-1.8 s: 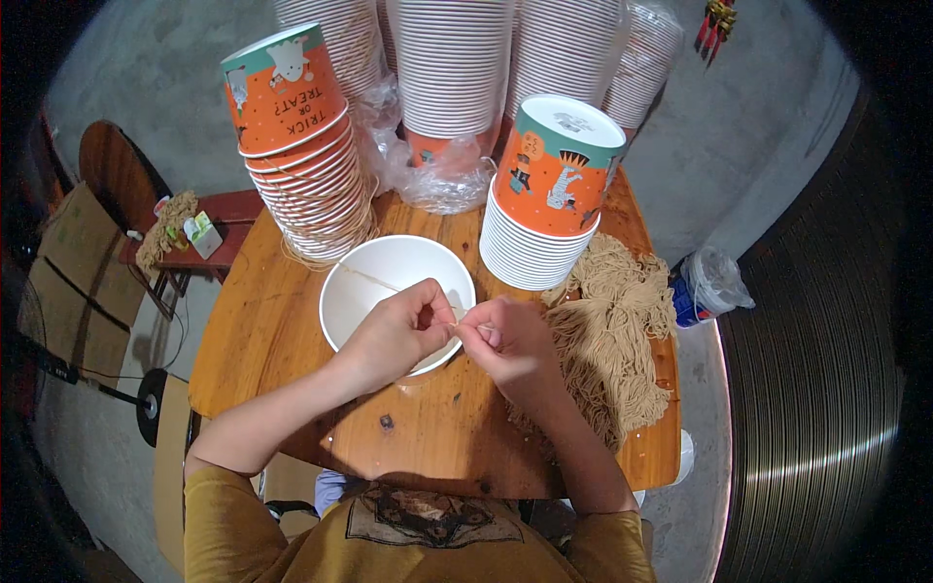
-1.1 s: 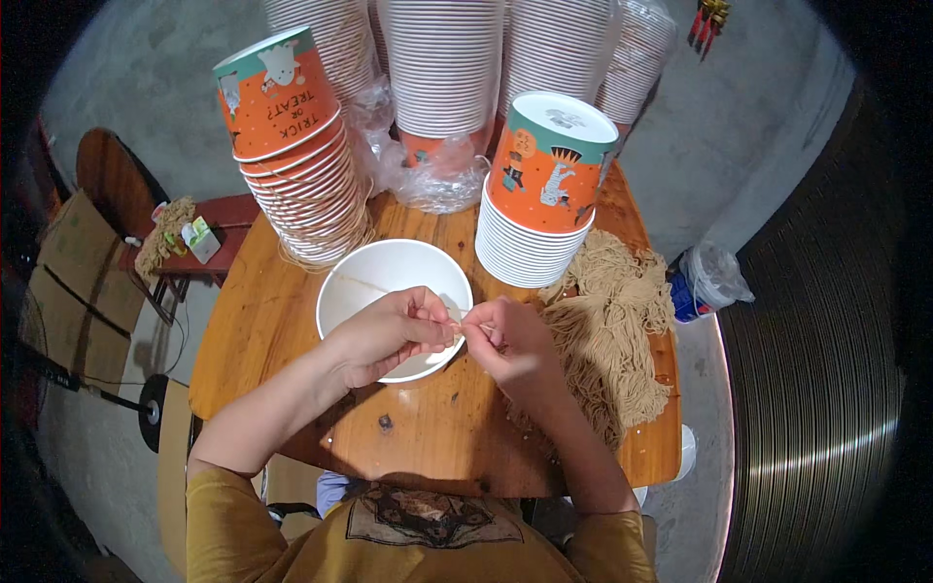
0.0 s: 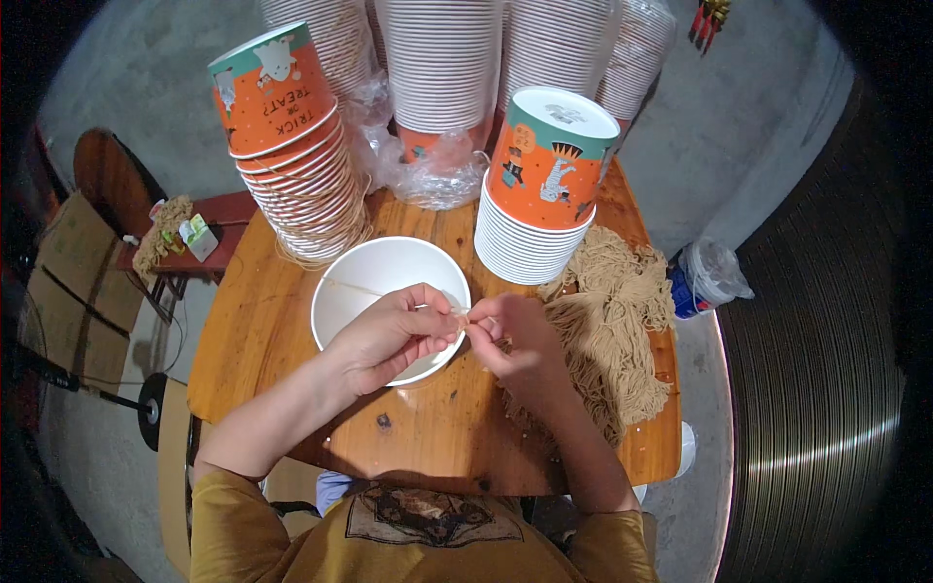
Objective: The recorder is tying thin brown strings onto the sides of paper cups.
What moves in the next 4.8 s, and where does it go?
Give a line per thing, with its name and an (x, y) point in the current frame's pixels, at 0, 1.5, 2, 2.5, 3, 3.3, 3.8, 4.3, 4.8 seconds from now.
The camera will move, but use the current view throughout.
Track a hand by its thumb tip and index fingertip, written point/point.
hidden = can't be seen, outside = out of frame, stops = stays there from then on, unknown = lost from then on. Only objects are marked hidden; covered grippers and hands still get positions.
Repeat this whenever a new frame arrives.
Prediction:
thin brown string: (389, 296) (409, 299) (408, 298) stops
left hand: (451, 318)/(443, 312) (454, 332)/(455, 334) (454, 333)/(457, 329) (455, 328)/(453, 328) (457, 334)/(453, 334) (458, 338)/(454, 338) (463, 339)/(455, 332) (466, 335)/(459, 333) (462, 336)/(451, 331)

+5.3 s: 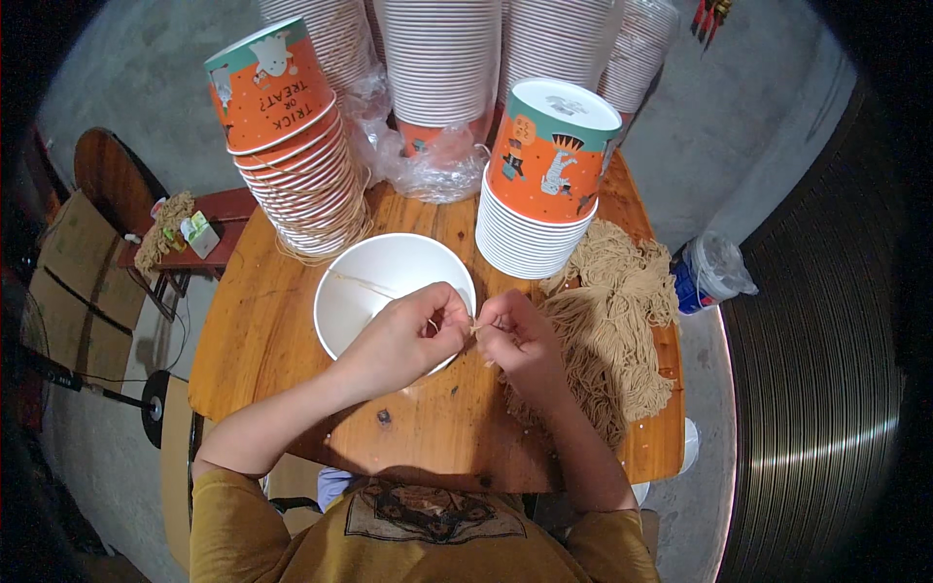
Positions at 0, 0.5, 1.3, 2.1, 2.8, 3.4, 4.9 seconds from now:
left hand: (464, 333)/(456, 329) (462, 331)/(455, 329) (462, 334)/(457, 325) (458, 338)/(453, 329) (452, 332)/(450, 324) (465, 335)/(464, 333) (479, 320)/(474, 327)
right hand: (478, 333)/(484, 325) (485, 334)/(485, 326) (483, 320)/(487, 311) (486, 323)/(488, 322) (499, 309)/(496, 307) (481, 325)/(477, 311) (474, 340)/(486, 330)

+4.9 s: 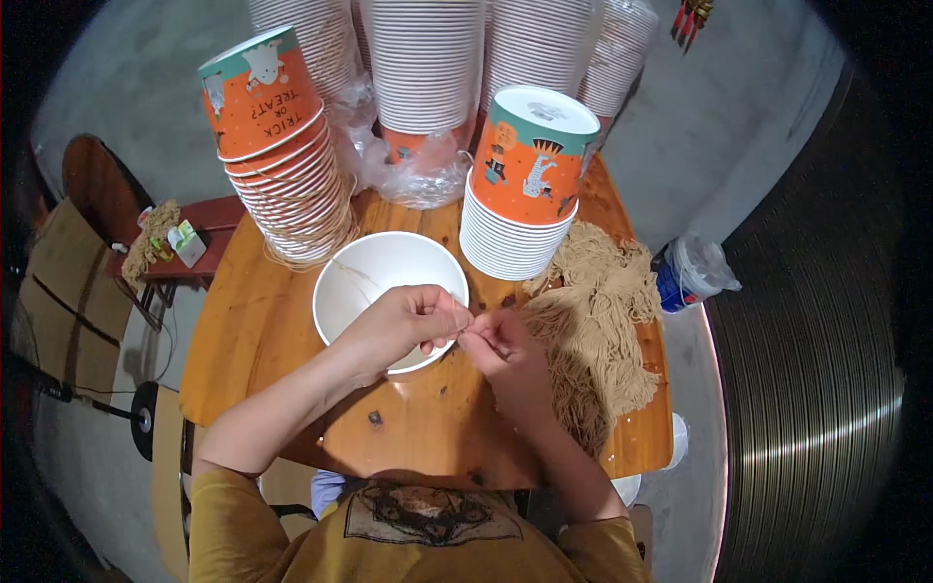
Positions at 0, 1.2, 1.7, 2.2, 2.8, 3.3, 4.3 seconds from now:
orange Halloween paper cup: (391, 291) (393, 294) (400, 303) (392, 288) (405, 270) stops
thin brown string: (373, 291) (381, 292) (385, 290) (404, 278) (432, 271) (434, 270) (440, 277)
left hand: (467, 320)/(462, 327) (456, 334)/(450, 294) (456, 342)/(457, 308) (449, 335)/(447, 299) (439, 321)/(436, 295) (441, 318)/(431, 311) (438, 316)/(436, 290)
right hand: (462, 340)/(473, 330) (481, 320)/(472, 317) (483, 331)/(490, 324) (464, 333)/(470, 322) (449, 324)/(454, 319) (453, 318)/(458, 316) (456, 318)/(461, 314)

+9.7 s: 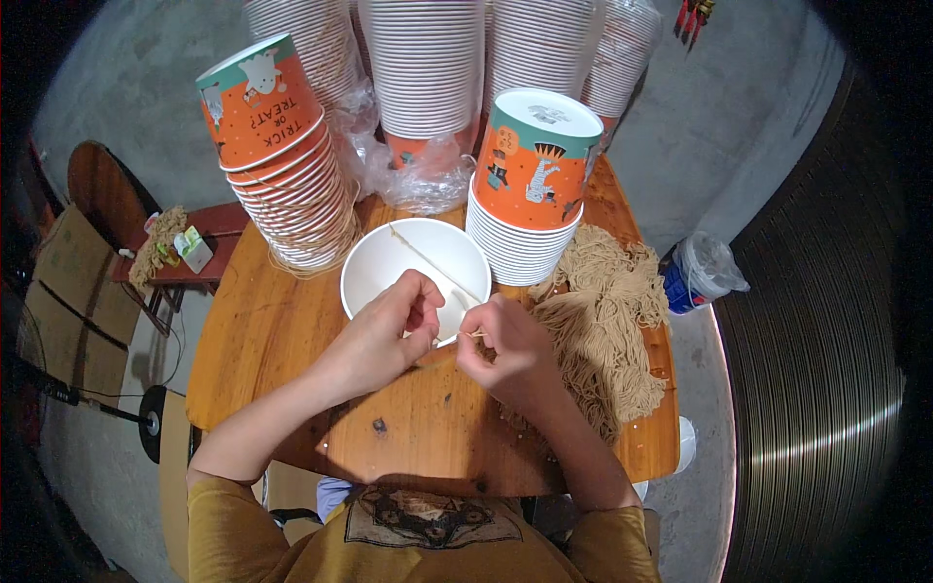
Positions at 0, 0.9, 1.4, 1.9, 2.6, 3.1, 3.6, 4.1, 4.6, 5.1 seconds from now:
orange Halloween paper cup: (415, 280) (420, 278) (423, 277) (428, 279) (436, 283) (437, 312) (429, 308) (418, 305) (307, 356) (247, 49)
thin brown string: (453, 283) (458, 276) (460, 280) (462, 282) (470, 271) (413, 329) (446, 276) (415, 304) (299, 293) hidden
left hand: (431, 329)/(431, 306) (456, 330)/(446, 325) (454, 328)/(442, 320) (452, 327)/(444, 301) (436, 350)/(432, 333) (390, 370)/(388, 359) (401, 330)/(388, 319) (397, 380)/(389, 362) (216, 302)/(215, 279) (182, 341)/(185, 335)
right hand: (470, 336)/(476, 327) (482, 338)/(489, 318) (480, 336)/(483, 322) (463, 337)/(469, 318) (497, 336)/(497, 318) (432, 308)/(437, 303) (417, 307)/(424, 303) (435, 280)/(445, 286) (358, 302)/(373, 300) (302, 58)/(308, 74)

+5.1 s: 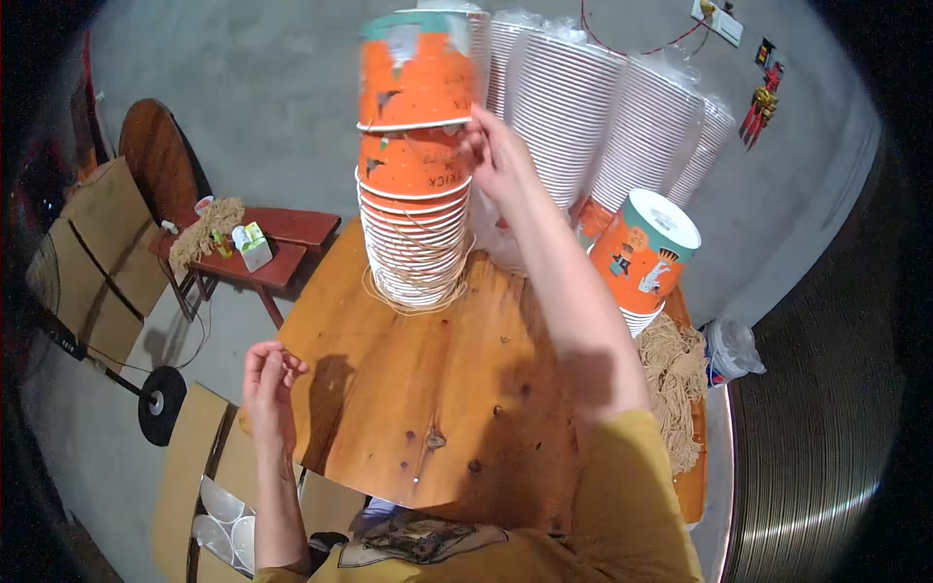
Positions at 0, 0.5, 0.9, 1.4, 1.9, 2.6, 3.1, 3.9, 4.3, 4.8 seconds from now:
orange Halloween paper cup: (417, 73) (415, 133) stops
orange Halloween paper cup: (643, 252) (643, 252) (637, 251) (699, 194) (592, 311) (491, 358) stops
thin brown string: hidden hidden hidden hidden hidden hidden (503, 446) (511, 433) (568, 435) (480, 441)
left hand: (272, 353)/(275, 347) (336, 383)/(342, 382) (379, 399)/(381, 400) (402, 409)/(401, 400) (526, 393)/(533, 376) (504, 403)/(510, 395) (497, 428)/(512, 410) (505, 447)/(526, 415) (467, 452)/(473, 430) (471, 447)/(471, 437)
right hand: (469, 104)/(472, 123) (502, 210)/(515, 189) (642, 228)/(651, 207) (732, 192)/(742, 174) (693, 348)/(667, 322) (586, 423)/(589, 414) (505, 458)/(507, 458) (513, 434)/(512, 439) (474, 434)/(472, 441) (479, 444)/(483, 444)

